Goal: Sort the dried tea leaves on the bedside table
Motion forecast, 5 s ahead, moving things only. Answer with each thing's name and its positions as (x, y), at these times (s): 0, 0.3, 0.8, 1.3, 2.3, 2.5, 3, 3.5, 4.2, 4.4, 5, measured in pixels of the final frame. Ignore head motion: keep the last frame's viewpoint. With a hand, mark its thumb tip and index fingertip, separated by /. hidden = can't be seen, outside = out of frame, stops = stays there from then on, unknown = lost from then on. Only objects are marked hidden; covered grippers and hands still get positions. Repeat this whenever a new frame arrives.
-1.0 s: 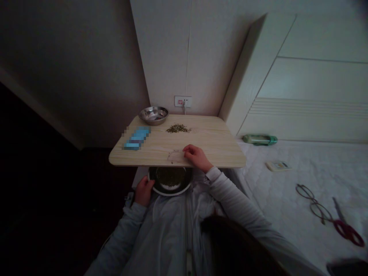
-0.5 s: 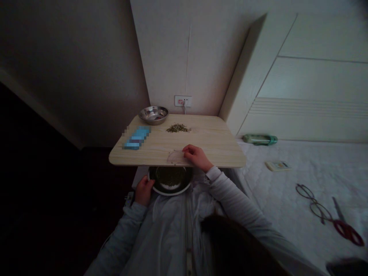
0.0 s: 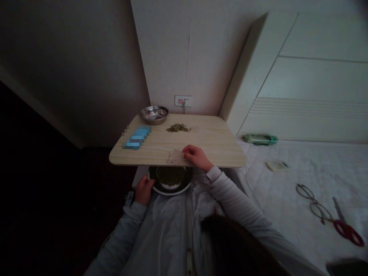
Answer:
clear plastic protractor: (177, 156) (177, 157) (177, 158) (179, 148) (177, 152) (178, 151) stops
right hand: (186, 155)/(183, 153) (187, 154)/(183, 152) (186, 156)/(183, 153) (188, 148)/(186, 146) stops

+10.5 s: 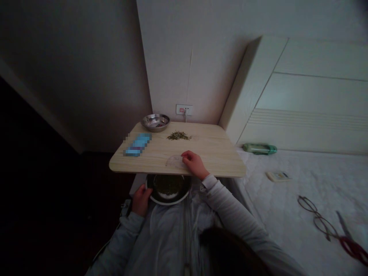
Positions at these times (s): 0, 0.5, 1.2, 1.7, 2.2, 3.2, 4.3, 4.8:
clear plastic protractor: (175, 161) (176, 161) (175, 162) (174, 163) (177, 160) (173, 163) (187, 157) (178, 167)
right hand: (184, 159)/(182, 157) (185, 159)/(182, 157) (184, 160)/(181, 158) (183, 162)/(180, 160) (185, 159)/(184, 158) (183, 162)/(179, 159) (196, 158)/(193, 156) (188, 168)/(184, 167)

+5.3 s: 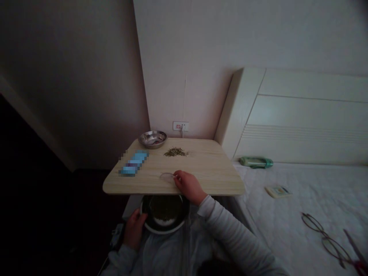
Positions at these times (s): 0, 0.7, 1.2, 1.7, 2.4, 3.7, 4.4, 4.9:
clear plastic protractor: (168, 177) (167, 178) (171, 177) (173, 176) (176, 170) (180, 170) (179, 177) (169, 172)
white-rimmed plate of tea leaves: (164, 213) (164, 211) (166, 211) (168, 211) (171, 209) stops
left hand: (148, 211)/(149, 207) (148, 212)/(149, 208) (149, 211)/(150, 208) (151, 212)/(152, 210) (155, 207)/(157, 202) (154, 209)/(154, 206) stops
right hand: (176, 178)/(174, 175) (173, 181)/(174, 180) (178, 179)/(179, 179) (179, 178)/(180, 178) (182, 173)/(183, 174) (188, 171)/(187, 171) (188, 179)/(187, 179) (176, 173)/(176, 173)

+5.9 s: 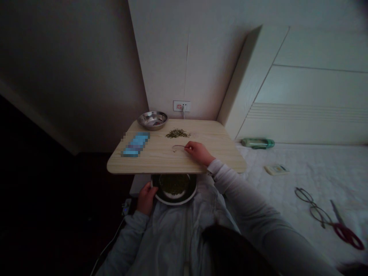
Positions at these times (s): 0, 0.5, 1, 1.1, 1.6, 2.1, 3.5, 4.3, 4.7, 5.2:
clear plastic protractor: (179, 147) (178, 153) (180, 152) (179, 150) (180, 152) (180, 152) (181, 152) stops

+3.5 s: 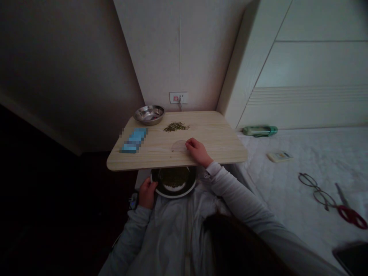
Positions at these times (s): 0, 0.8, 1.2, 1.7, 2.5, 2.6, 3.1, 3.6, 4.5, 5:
clear plastic protractor: (179, 146) (180, 147) (180, 147) (179, 148) (178, 150) (178, 151) (176, 154) (175, 154) (180, 147) (180, 148)
right hand: (188, 145)/(187, 146) (188, 145)/(187, 147) (187, 146)/(186, 147) (187, 147)/(186, 148) (186, 148)/(185, 149) (185, 148)/(185, 149) (184, 150)/(183, 152) (183, 152)/(182, 153) (188, 145)/(187, 147) (188, 146)/(187, 148)

